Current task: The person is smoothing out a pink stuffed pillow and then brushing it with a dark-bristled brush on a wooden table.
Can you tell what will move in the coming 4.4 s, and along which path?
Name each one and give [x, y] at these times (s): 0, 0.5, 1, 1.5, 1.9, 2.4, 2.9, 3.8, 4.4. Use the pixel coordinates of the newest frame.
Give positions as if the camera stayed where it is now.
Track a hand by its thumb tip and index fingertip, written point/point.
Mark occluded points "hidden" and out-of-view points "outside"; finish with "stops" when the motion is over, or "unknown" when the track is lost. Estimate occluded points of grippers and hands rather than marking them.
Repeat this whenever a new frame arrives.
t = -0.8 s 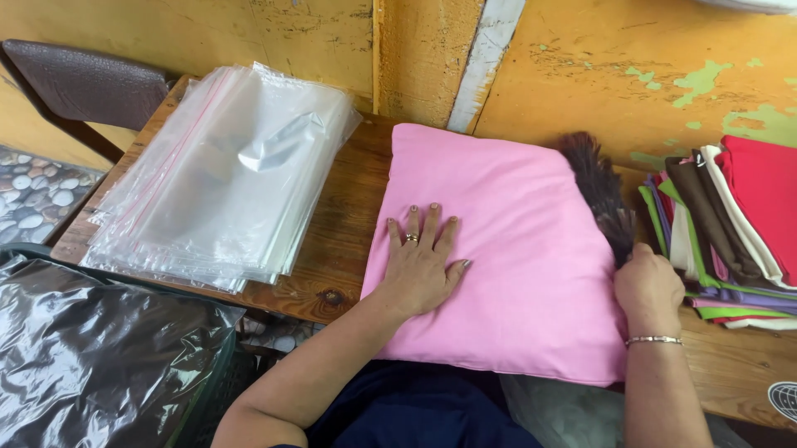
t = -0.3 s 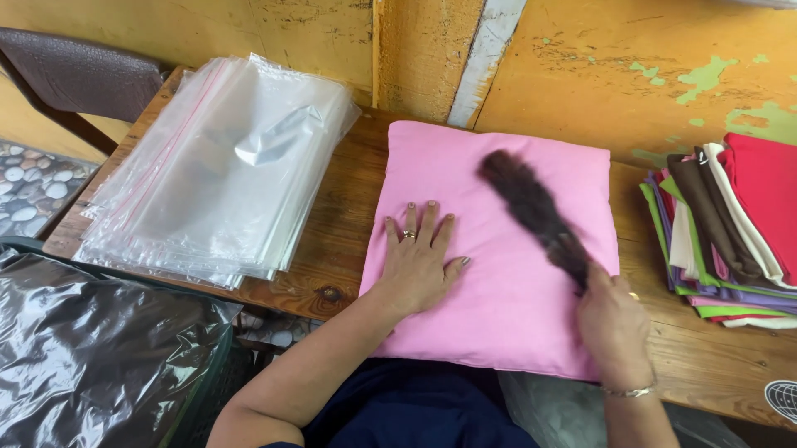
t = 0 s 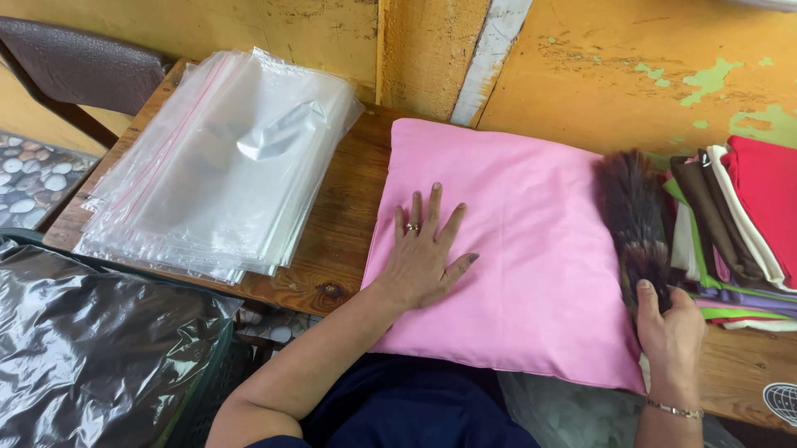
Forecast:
pink stuffed pillow: [501, 249] [498, 253] [483, 256] [482, 254] [482, 254] [482, 254] [473, 248] [480, 229] [483, 236]
dark-bristled brush: [639, 234] [534, 154] [491, 213] [444, 231] [613, 194] [607, 224] [538, 224] [630, 229] [619, 212]
left hand: [475, 259]/[461, 210] [529, 314]/[517, 297] [464, 251]/[451, 216] [468, 249]/[454, 229] [469, 247]/[454, 208] [467, 245]/[450, 208] [466, 275]/[454, 235] [492, 279]/[484, 232] [493, 293]/[490, 242]
right hand: [644, 288]/[655, 305] [575, 234]/[585, 200] [555, 286]/[539, 250] [535, 290]/[518, 249] [637, 246]/[633, 220] [626, 285]/[624, 267] [568, 295]/[583, 265] [637, 311]/[647, 282] [636, 263]/[639, 249]

